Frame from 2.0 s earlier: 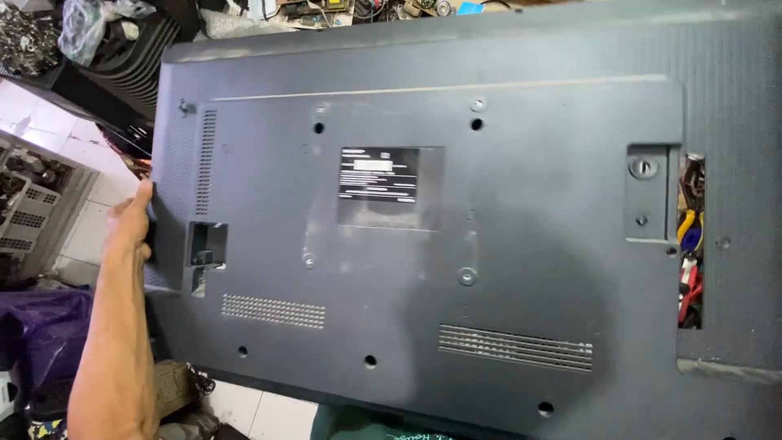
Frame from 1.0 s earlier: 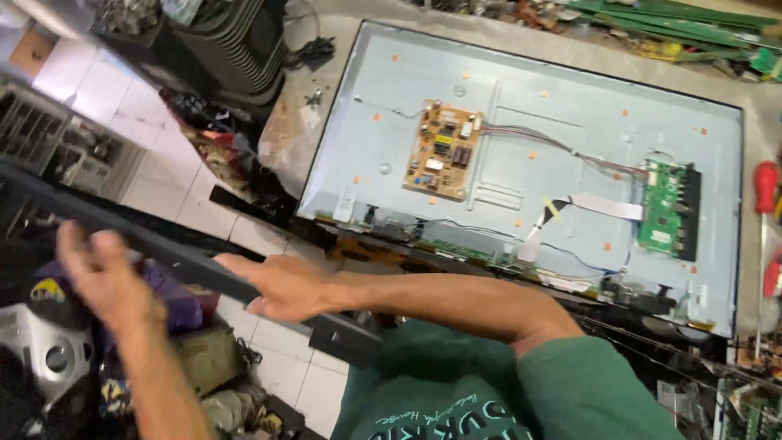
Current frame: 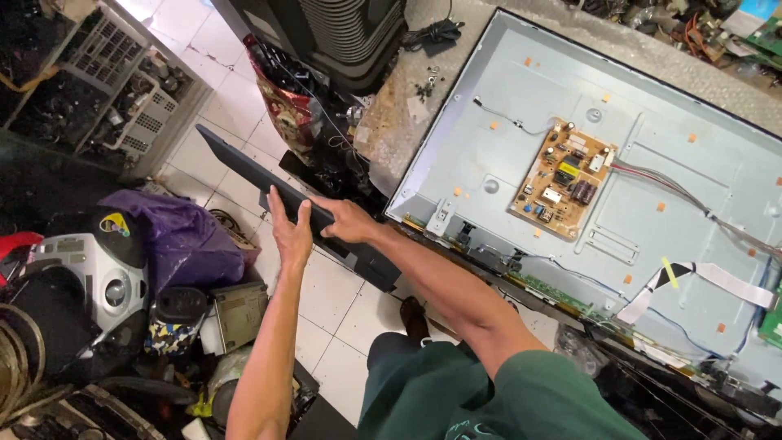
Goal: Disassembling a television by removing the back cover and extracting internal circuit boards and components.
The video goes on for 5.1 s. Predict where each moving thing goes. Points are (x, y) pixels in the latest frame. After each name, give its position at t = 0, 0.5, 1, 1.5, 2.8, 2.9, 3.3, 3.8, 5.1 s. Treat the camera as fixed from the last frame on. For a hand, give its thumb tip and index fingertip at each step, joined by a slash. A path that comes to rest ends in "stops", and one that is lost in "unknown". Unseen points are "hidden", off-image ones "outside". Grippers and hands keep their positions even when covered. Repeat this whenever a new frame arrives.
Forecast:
black plastic TV back cover: (293, 208) (282, 153) (293, 150) (335, 157) (389, 159) (423, 170) (529, 183) stops
long red-handled screwdriver: outside outside outside outside outside outside outside outside (725, 181)
left hand: (306, 201)/(269, 186) (360, 233)/(332, 220) (328, 176)/(311, 182) (320, 151)/(299, 164) (344, 151)/(312, 146) (368, 152)/(335, 139) (495, 188)/(471, 160) (506, 185)/(483, 162) (636, 234)/(637, 240)
right hand: (320, 231)/(305, 194) (313, 186)/(310, 152) (335, 196)/(342, 162) (493, 330)/(490, 310) outside outside outside outside (685, 217)/(675, 220)

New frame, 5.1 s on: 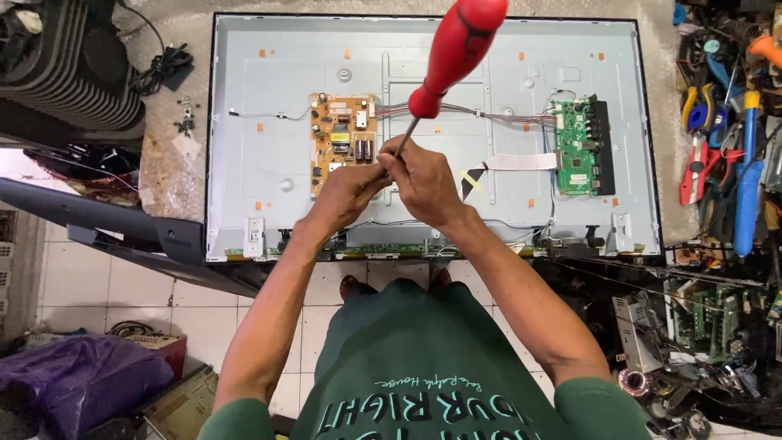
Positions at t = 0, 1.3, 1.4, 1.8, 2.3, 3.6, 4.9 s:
long red-handled screwdriver: (428, 98) (400, 112) (391, 118) (390, 119) (378, 125) (382, 114) (366, 114)
left hand: (386, 180)/(391, 184) (377, 179)/(379, 189) (376, 182)/(379, 190) (373, 183)/(373, 192) (371, 186)/(369, 194) (380, 187)/(370, 193) (378, 180)/(374, 183)
right hand: (384, 154)/(382, 160) (370, 159)/(368, 165) (368, 160)/(366, 163) (364, 162)/(363, 163) (363, 162)/(362, 166) (373, 87)/(326, 52) (331, 27)/(328, 26)

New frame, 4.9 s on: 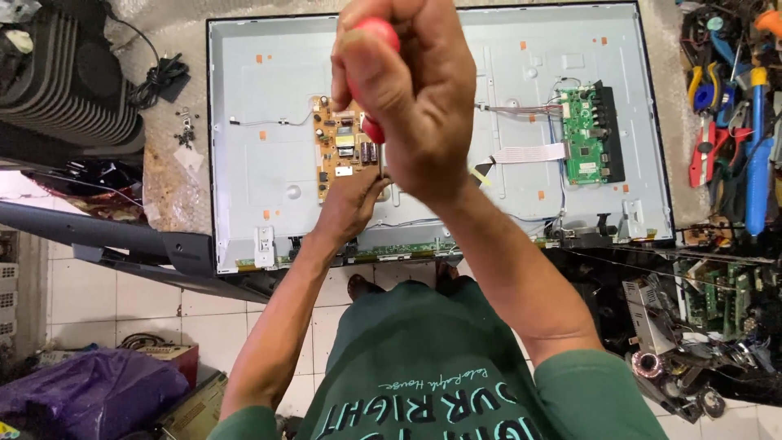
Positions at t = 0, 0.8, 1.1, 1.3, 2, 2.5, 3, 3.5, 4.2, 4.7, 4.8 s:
long red-handled screwdriver: (375, 116) (372, 110) (369, 107) (370, 105) (365, 108) (375, 111) (387, 63) (393, 30) (378, 69) (377, 100) (373, 100)
left hand: (388, 181)/(384, 184) (386, 179)/(376, 189) (388, 183)/(373, 191) (388, 178)/(373, 190) (372, 183)/(382, 178) (386, 182)/(373, 192) (379, 207)/(372, 197) (378, 209)/(379, 199) (379, 207)/(375, 199) (380, 171)/(385, 165) (386, 166)/(386, 163)
right hand: (363, 42)/(355, 39) (371, 31)/(332, 14) (353, 46)/(317, 64) (359, 15)/(340, 15) (316, 74)/(302, 68) (372, 33)/(328, 32) (403, 50)/(369, 37) (407, 10)/(371, 17) outside/(360, 20) (344, 126)/(359, 109) (352, 139)/(364, 133)

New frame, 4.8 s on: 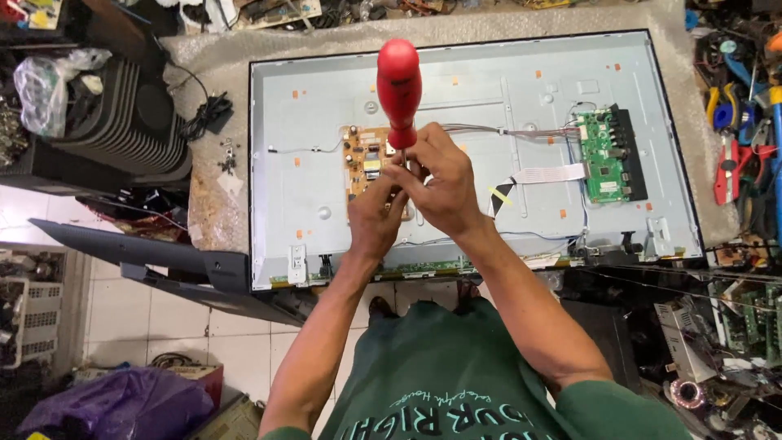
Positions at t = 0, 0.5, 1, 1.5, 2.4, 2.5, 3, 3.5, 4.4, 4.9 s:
long red-handled screwdriver: (401, 128) (430, 126) (419, 134) (414, 128) (449, 50) (444, 50) (389, 63) (387, 93) (372, 127) (358, 123)
left hand: (411, 187)/(411, 185) (409, 216)/(405, 207) (408, 215)/(405, 209) (408, 214)/(405, 211) (402, 213)/(406, 211) (403, 212)/(405, 209) (406, 209)/(402, 216) (220, 185)/(221, 187) (218, 164)/(219, 166) (227, 194)/(225, 192)
right hand: (385, 162)/(394, 157) (406, 167)/(407, 159) (401, 175)/(400, 170) (403, 177)/(400, 172) (434, 62)/(430, 69) (425, 62)/(420, 66) (373, 88)/(375, 97) (369, 126)/(376, 137) (356, 158)/(353, 165) (340, 153)/(337, 159)

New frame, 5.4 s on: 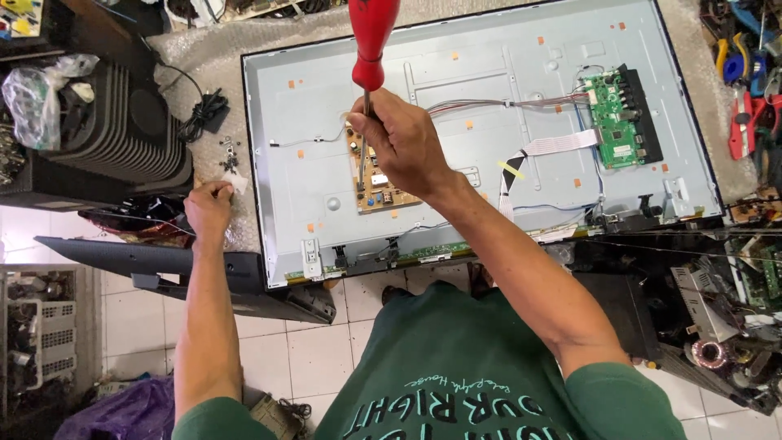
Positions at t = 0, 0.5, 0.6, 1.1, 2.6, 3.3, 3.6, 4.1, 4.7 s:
long red-handled screwdriver: (368, 81) (333, 16) (323, 13) (325, 10) (286, 6) outside (299, 0) (304, 6) outside
left hand: (229, 187)/(230, 185) (274, 123)/(274, 104) (324, 106)/(322, 81) (336, 91)/(331, 104) (340, 87)/(330, 98) (334, 117)/(341, 109) (341, 121)/(348, 121) (342, 123)/(351, 120) (339, 121)/(343, 124)
right hand: (355, 109)/(352, 121) (323, 29)/(330, 46) (312, 25)/(317, 35) (310, 21)/(319, 33) outside (283, 17)/(282, 9) (289, 30)/(288, 23) (293, 34)/(289, 21) (312, 10)/(312, 17)

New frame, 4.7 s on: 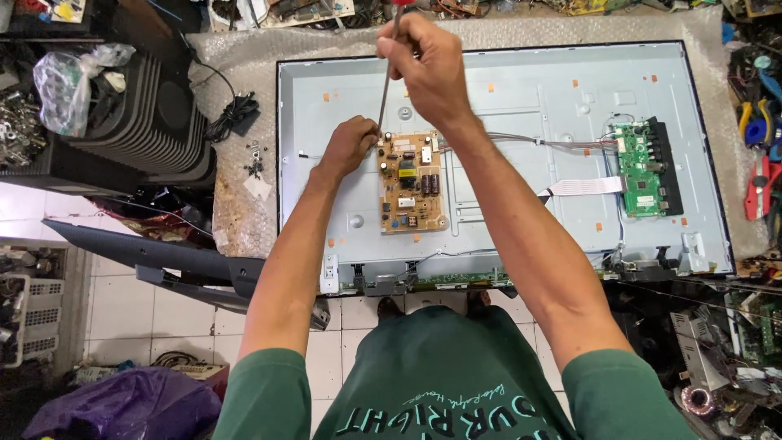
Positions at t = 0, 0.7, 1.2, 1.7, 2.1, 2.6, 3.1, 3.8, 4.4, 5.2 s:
long red-handled screwdriver: (396, 27) (460, 50) (556, 69) (644, 90) (723, 102) (703, 125) (695, 122) (779, 90) (747, 123) (747, 123)
left hand: (373, 137)/(377, 140) (365, 132)/(367, 136) (247, 200)/(250, 202) (254, 199)/(254, 199) (252, 186)/(247, 180) (379, 194)/(378, 185) (377, 188)/(375, 180) (450, 166)/(453, 154) (465, 155)/(422, 128) (447, 153)/(421, 130)
right hand: (383, 38)/(382, 45) (454, 41)/(448, 41) (528, 75)/(527, 77) (609, 95)/(607, 92) (688, 103)/(670, 108) (654, 133)/(639, 137) (647, 133)/(632, 134) (762, 107)/(742, 118) (660, 90)/(658, 90) (437, 144)/(438, 147)

